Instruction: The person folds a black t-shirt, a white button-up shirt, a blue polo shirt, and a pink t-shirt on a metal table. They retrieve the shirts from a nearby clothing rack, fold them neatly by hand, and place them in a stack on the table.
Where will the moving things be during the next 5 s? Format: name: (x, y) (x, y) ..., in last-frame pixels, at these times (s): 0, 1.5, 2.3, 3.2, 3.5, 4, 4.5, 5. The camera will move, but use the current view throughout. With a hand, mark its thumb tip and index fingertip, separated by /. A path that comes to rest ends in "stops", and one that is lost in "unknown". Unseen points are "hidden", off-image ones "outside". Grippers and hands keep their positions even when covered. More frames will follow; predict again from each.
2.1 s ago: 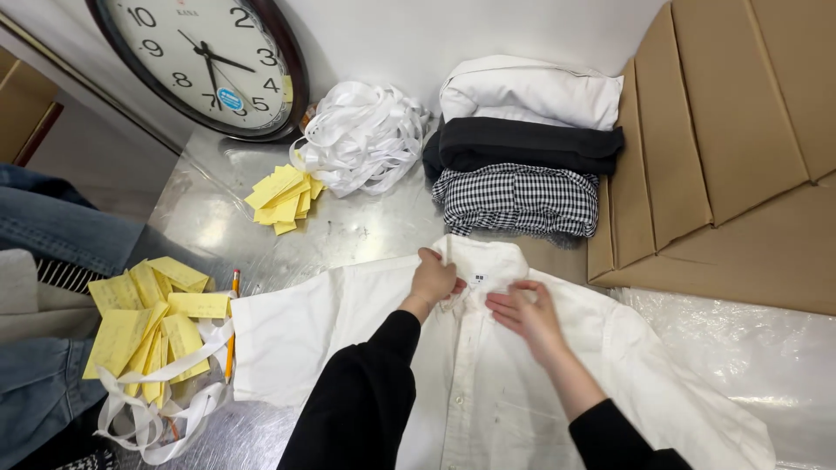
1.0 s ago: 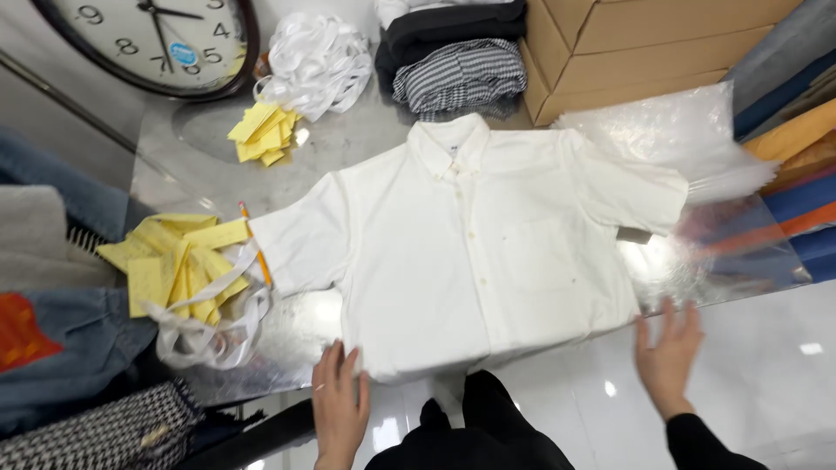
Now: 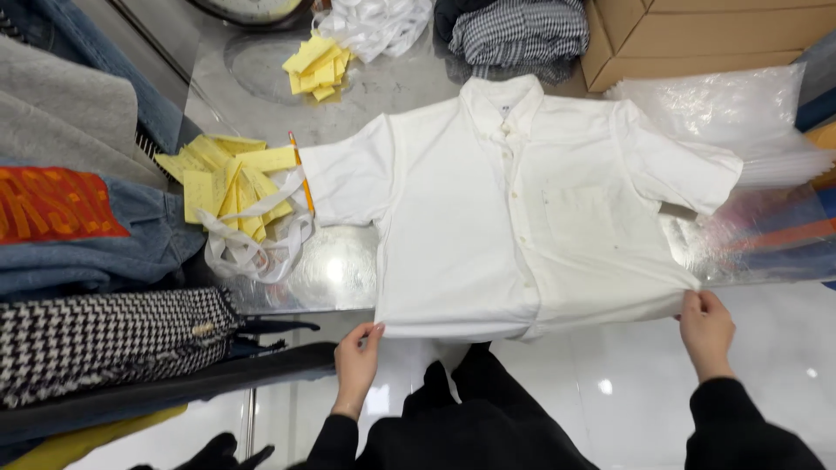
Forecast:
white button-up shirt: (516, 222) (533, 189) (528, 205) (519, 203) (517, 207) (509, 215) (513, 210) (515, 219)
left hand: (379, 327)/(381, 330) (476, 226)/(467, 212) (439, 161)/(424, 135) (539, 178)/(537, 190) (455, 154)/(454, 152) (405, 135)/(387, 133) (398, 152)/(400, 144) (437, 174)/(430, 149)
right hand: (694, 296)/(681, 307) (547, 197)/(548, 179) (714, 174)/(746, 195) (631, 169)/(628, 160) (572, 155)/(581, 132) (609, 134)/(615, 107) (640, 148)/(627, 140) (593, 160)/(586, 132)

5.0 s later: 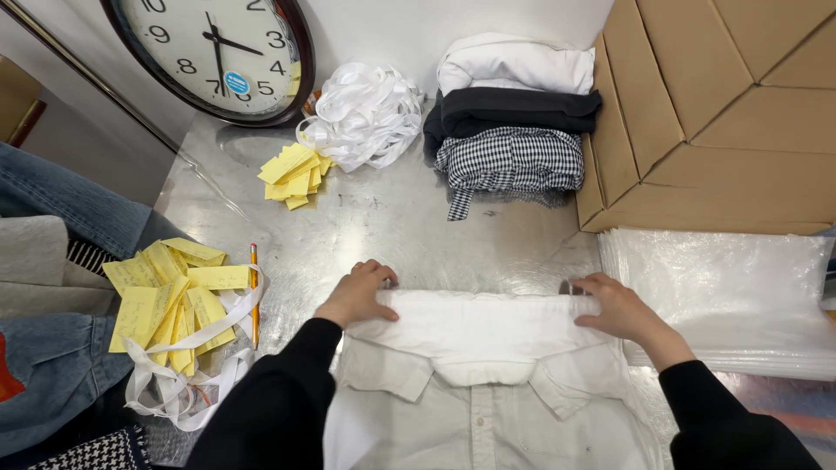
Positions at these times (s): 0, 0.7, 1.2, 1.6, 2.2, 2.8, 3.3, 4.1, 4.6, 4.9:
white button-up shirt: (481, 379) (479, 377) (484, 378) (479, 391) (479, 398) (469, 409) (471, 409) (468, 420) (469, 420) (464, 425)
left hand: (396, 319)/(395, 284) (369, 286)/(355, 290) (412, 309)/(416, 294) (385, 330)/(399, 326) (393, 342)/(389, 314) (350, 350)/(358, 352) (376, 358)/(371, 328) (341, 397)/(356, 390) (346, 407)/(340, 357) (309, 378)/(333, 365)
right hand: (576, 322)/(572, 284) (588, 310)/(590, 299) (564, 323)/(558, 302) (571, 340)/(568, 340) (576, 360)/(574, 333) (582, 352)/(566, 340) (564, 368)/(561, 333) (591, 398)/(579, 388) (580, 390)/(573, 345) (599, 381)/(588, 371)

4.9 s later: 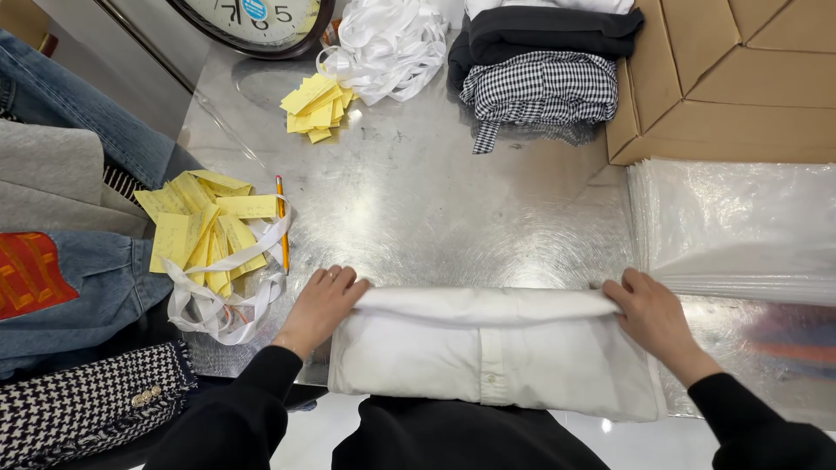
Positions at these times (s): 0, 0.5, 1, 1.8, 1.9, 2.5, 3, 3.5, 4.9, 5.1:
white button-up shirt: (491, 342) (496, 352) (488, 338) (489, 351) (490, 345) (487, 346) (482, 338) (489, 331) (480, 323) (491, 323)
left hand: (341, 299)/(364, 286) (373, 326)/(364, 304) (374, 301)/(363, 282) (380, 339)/(376, 308) (382, 322)/(378, 295) (388, 323)/(376, 298) (371, 326)/(379, 294) (359, 335)/(381, 312) (422, 354)/(434, 292) (346, 331)/(363, 301)
right hand: (624, 305)/(613, 295) (618, 339)/(614, 298) (606, 299)/(612, 284) (602, 348)/(598, 312) (607, 323)/(602, 295) (619, 334)/(615, 291) (597, 320)/(601, 299) (621, 347)/(621, 342) (489, 338)/(505, 293) (463, 334)/(476, 296)

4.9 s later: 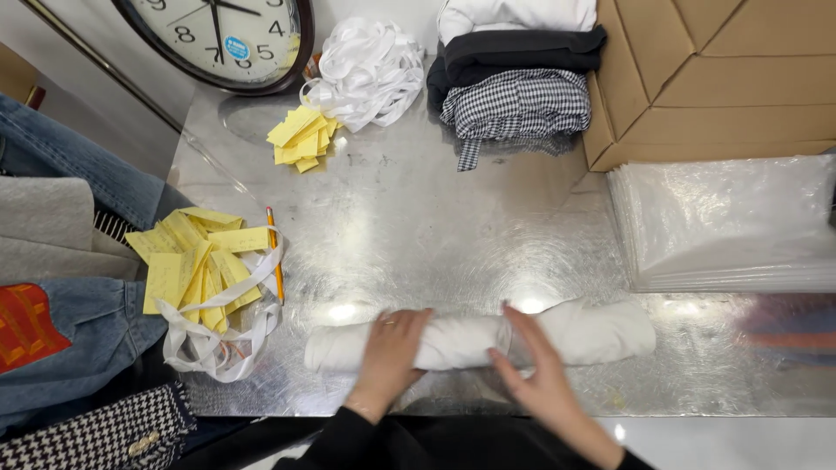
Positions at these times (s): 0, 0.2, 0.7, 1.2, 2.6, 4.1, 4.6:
white button-up shirt: (481, 339) (492, 339) (550, 324) (564, 326) (563, 329) (543, 12) (537, 14)
left hand: (426, 375)/(433, 311) (348, 357)/(363, 326) (515, 342)/(541, 262) (617, 350)/(655, 319) (514, 326)/(476, 278) (493, 1)/(452, 29) (456, 218)/(455, 209)
right hand: (491, 354)/(502, 308) (464, 352)/(475, 312) (539, 331)/(535, 326) (698, 370)/(638, 326) (614, 316)/(621, 336) (540, 78)/(555, 38) (603, 242)/(593, 233)

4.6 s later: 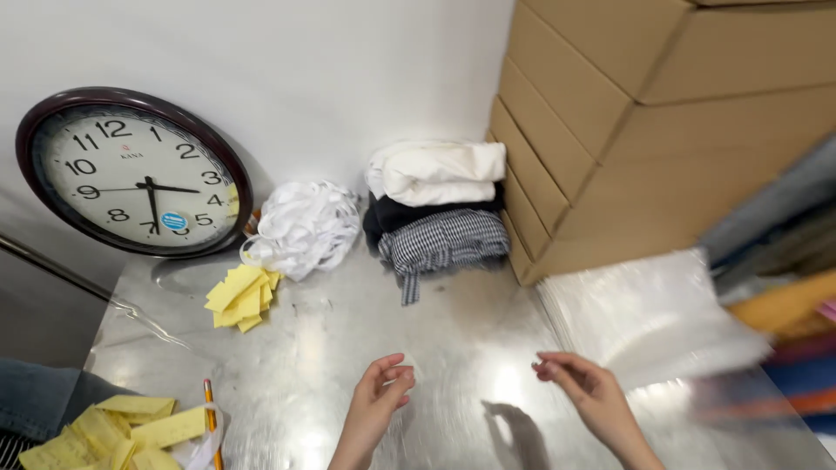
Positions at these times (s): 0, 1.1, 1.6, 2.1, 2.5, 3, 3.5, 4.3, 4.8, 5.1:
left hand: (407, 374)/(405, 359) outside outside outside outside outside outside outside outside outside
right hand: (549, 369)/(538, 359) outside outside outside outside outside outside outside outside outside

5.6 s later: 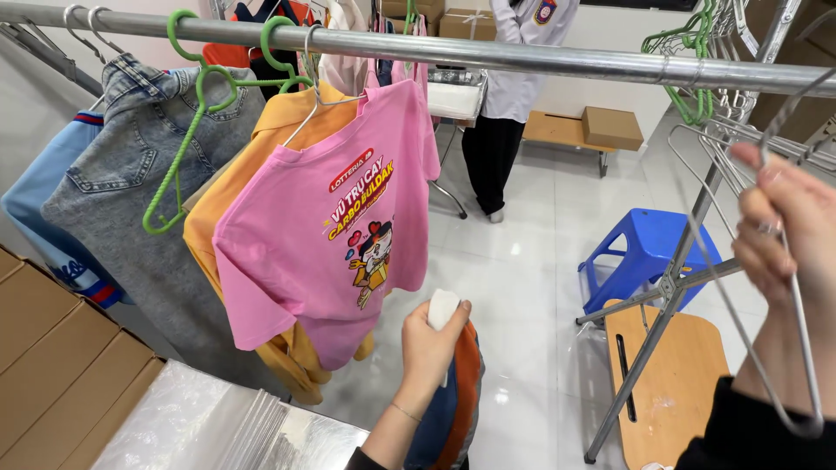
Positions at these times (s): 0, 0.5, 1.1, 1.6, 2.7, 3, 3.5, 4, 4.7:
blue polo shirt with orange stripes: (447, 392) (418, 384) (442, 379) (498, 434) outside outside outside outside outside
silver wire hanger: (764, 255) (745, 239) (727, 250) (727, 250) hidden hidden hidden hidden hidden
left hand: (466, 304)/(456, 322) (429, 279)/(413, 302) (472, 314)/(476, 308) (484, 433)/(484, 404) outside unknown
right hand: (764, 174)/(733, 150) (742, 179)/(722, 161) (515, 360)/(523, 316) (533, 381)/(503, 364) outside outside outside unknown

